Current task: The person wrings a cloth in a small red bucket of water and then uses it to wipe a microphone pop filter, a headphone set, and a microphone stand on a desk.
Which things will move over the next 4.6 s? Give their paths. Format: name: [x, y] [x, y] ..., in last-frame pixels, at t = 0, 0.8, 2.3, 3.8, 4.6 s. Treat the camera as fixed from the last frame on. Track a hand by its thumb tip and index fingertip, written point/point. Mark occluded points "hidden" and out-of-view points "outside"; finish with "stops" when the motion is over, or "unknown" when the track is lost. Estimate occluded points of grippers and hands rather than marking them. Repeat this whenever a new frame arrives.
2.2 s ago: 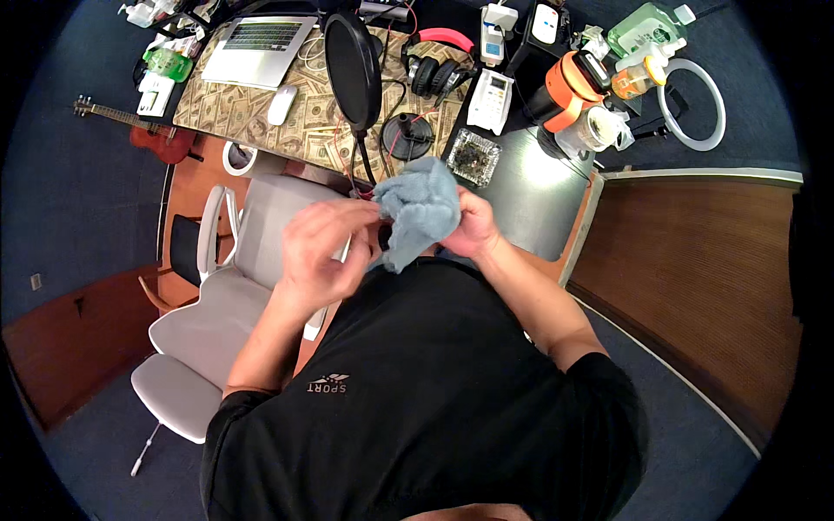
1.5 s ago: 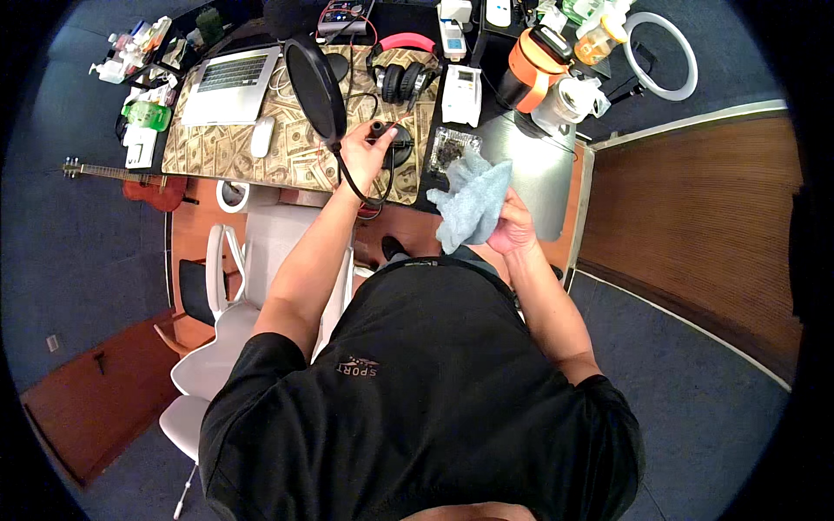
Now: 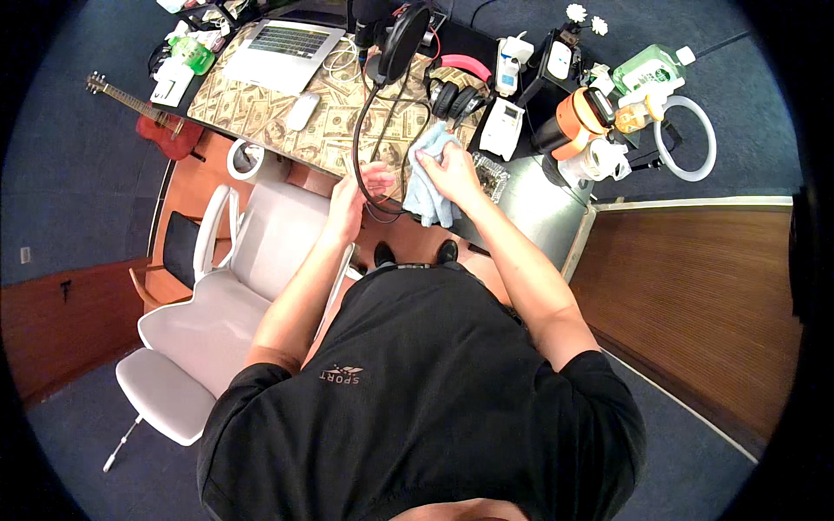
light blue cloth: [429, 176] [476, 148] [444, 106] [421, 102] [436, 89]
black microphone stand with pop filter: [417, 176] [439, 170] [399, 125] [404, 138] [406, 115]
left hand: [357, 167]/[382, 162] [411, 182]/[410, 131] [346, 100]/[391, 88] [385, 126]/[410, 108] [393, 112]/[403, 98]
right hand: [416, 152]/[441, 162] [487, 103]/[477, 105] [449, 143]/[434, 125] [404, 152]/[399, 100] [396, 115]/[410, 96]

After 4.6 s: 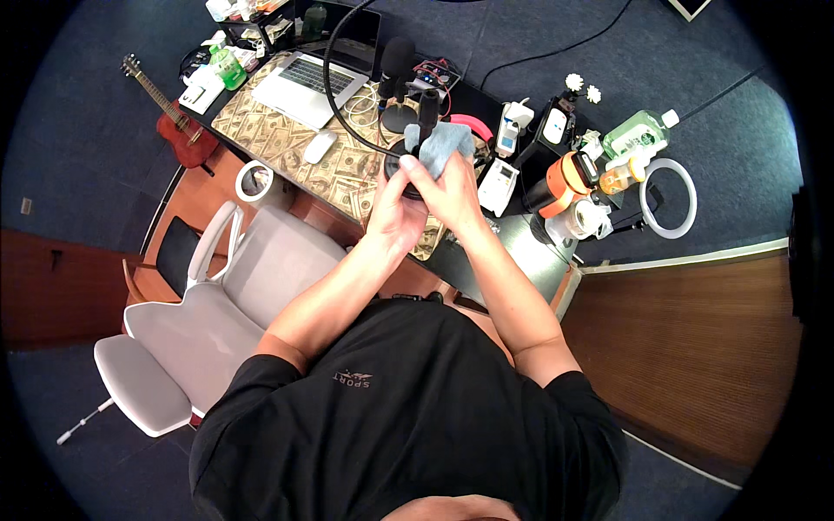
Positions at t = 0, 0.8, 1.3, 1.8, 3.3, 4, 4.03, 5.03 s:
light blue cloth: [443, 143] [416, 170] [430, 174] [451, 191] [420, 187] [417, 184] [417, 182] [412, 190]
black microphone stand with pop filter: [414, 163] [422, 202] [407, 198] [401, 187] [402, 214] [384, 214] [384, 213] [370, 202]
left hand: [404, 158]/[414, 147] [377, 162]/[427, 175] [406, 200]/[421, 189] [403, 196]/[411, 187] [374, 185]/[376, 175] [394, 191]/[385, 176] [392, 190]/[384, 173] [382, 179]/[369, 166]
right hand: [407, 161]/[420, 147] [420, 186]/[417, 165] [416, 198]/[414, 176] [484, 174]/[464, 176] [414, 191]/[411, 185] [394, 177]/[392, 178] [394, 174]/[392, 176] [408, 215]/[407, 198]

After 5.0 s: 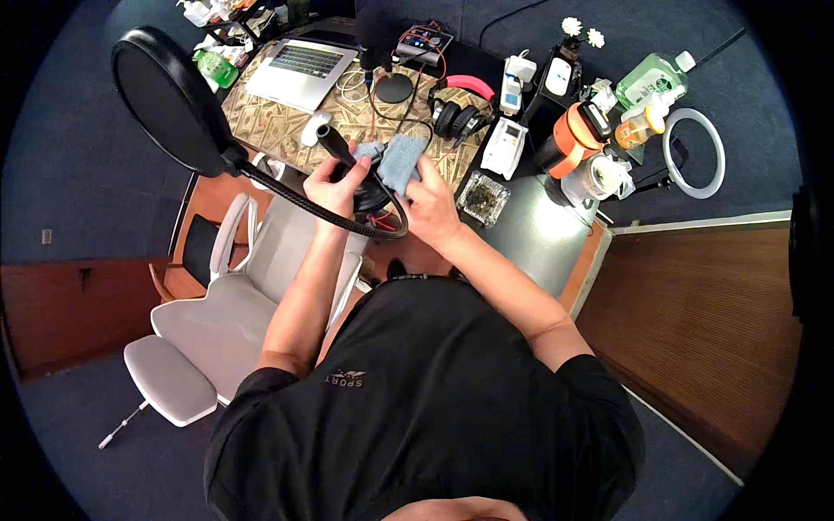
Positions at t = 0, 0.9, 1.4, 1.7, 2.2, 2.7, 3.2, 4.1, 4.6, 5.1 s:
light blue cloth: [397, 162] [379, 143] [400, 150] [395, 168] [465, 193] [443, 257] [475, 216] [472, 186] [479, 196] [470, 187]
black microphone stand with pop filter: [358, 180] [378, 181] [362, 168] [362, 173] [356, 187] [397, 197] [410, 174] [400, 148] [411, 157] [403, 154]
black audio cable: [403, 121] [403, 121] [403, 121] [403, 121] [403, 121] [403, 121] [403, 121] [380, 171] [357, 152] [336, 154]
left hand: [366, 154]/[355, 142] [383, 160]/[355, 131] [365, 150]/[354, 141] [365, 157]/[356, 150] [355, 169]/[345, 158] [394, 184]/[379, 171] [397, 159]/[385, 147] [414, 184]/[402, 174] [355, 154]/[349, 146] [301, 141]/[306, 136]
right hand: [397, 188]/[393, 171] [387, 141]/[385, 142] [400, 181]/[395, 161] [394, 200]/[389, 182] [464, 180]/[461, 166] [436, 233]/[447, 222] [473, 185]/[482, 189] [472, 146]/[478, 151] [483, 159]/[488, 161] [468, 150]/[476, 151]

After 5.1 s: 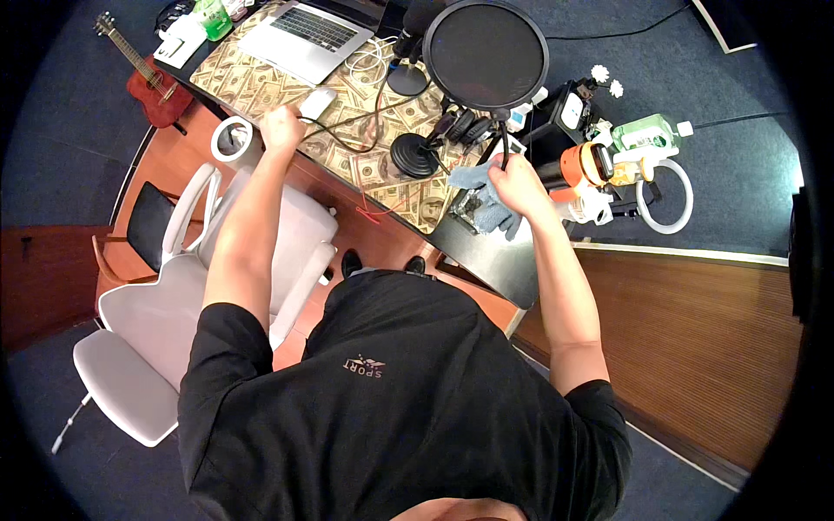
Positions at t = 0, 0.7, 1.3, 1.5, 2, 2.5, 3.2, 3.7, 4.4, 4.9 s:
light blue cloth: [485, 199] [444, 185] [467, 200] [446, 225] [415, 230] [420, 259] [481, 283] [517, 275] [517, 215] [526, 241]
black microphone stand with pop filter: [417, 152] [408, 125] stops
black audio cable: [344, 138] [365, 153] [359, 157] stops
left hand: [297, 116]/[302, 111] [356, 168]/[344, 167] [403, 182]/[387, 165] [433, 225]/[416, 190] [414, 223]/[419, 216] [422, 231]/[431, 229] [451, 277]/[445, 275] [461, 296]/[445, 296] [433, 281]/[424, 285] [482, 227]/[452, 188]
right hand: [492, 165]/[494, 166] [445, 147]/[455, 153] [460, 178]/[475, 175] [450, 206]/[449, 191] [426, 226]/[428, 220] [438, 247]/[425, 228] [511, 274]/[501, 265] [537, 262]/[537, 249] [507, 227]/[516, 217] [518, 262]/[522, 244]

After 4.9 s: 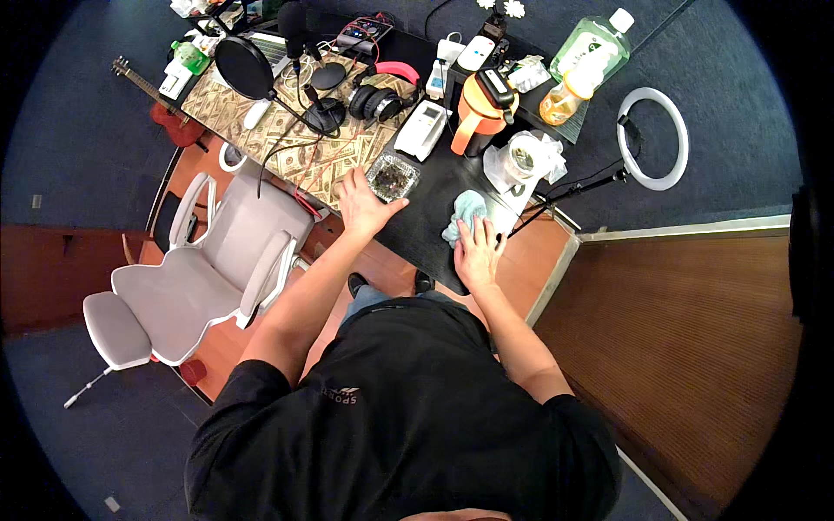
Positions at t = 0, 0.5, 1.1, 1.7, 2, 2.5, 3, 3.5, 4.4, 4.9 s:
light blue cloth: [465, 215] [461, 206] [456, 210] [449, 213] [449, 213] [450, 213] [448, 212] [389, 191] [235, 249] [250, 263]
square glass ashtray: [391, 178] [392, 184] [384, 204] stops
black and red headphones: [380, 94] [380, 94] [380, 94] [380, 94] [391, 88] [384, 92] [380, 105] [293, 194] [199, 238] [218, 241]
left hand: [399, 200]/[357, 163] [398, 207]/[361, 163] [398, 226]/[353, 182] [396, 124]/[356, 84] [401, 116]/[373, 76] [391, 115]/[374, 89] [385, 151]/[358, 108] [306, 242]/[271, 209] [180, 253]/[202, 218] [197, 259]/[228, 226]
right hand: [460, 241]/[460, 219] [455, 231]/[456, 208] [450, 238]/[450, 213] [442, 243]/[444, 221] unknown

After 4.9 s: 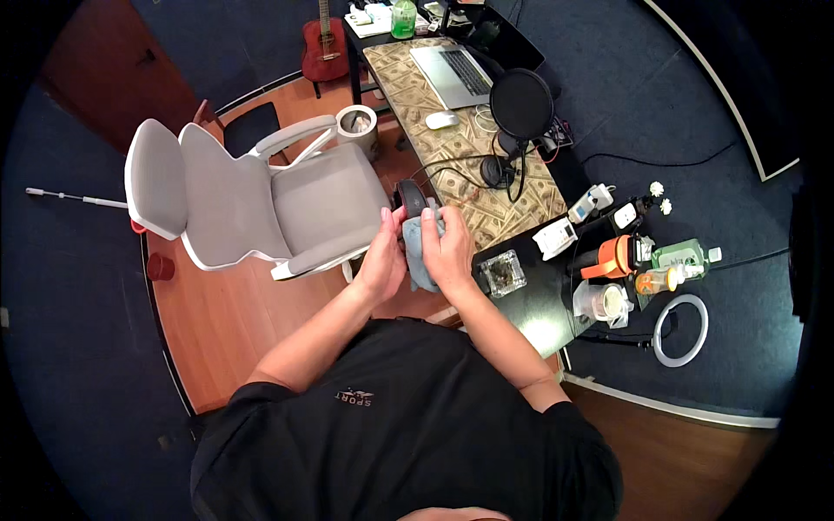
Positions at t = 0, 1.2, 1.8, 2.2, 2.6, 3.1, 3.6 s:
light blue cloth: [418, 247] [416, 230] [396, 238] [412, 207] [389, 225] [416, 227] [422, 227]
black and red headphones: [408, 206] [396, 253] [384, 236] [395, 244] [376, 220] [404, 223] [401, 227]
left hand: [382, 204]/[419, 200] [366, 220]/[408, 219] [351, 204]/[404, 208] [359, 209]/[396, 211] [353, 198]/[379, 192] [400, 232]/[394, 206] [406, 236]/[396, 207]
right hand: [425, 209]/[437, 219] [432, 176]/[434, 179] [397, 200]/[399, 186] [415, 171]/[413, 161] [404, 219]/[400, 207] [428, 191]/[409, 189] [433, 205]/[418, 195]

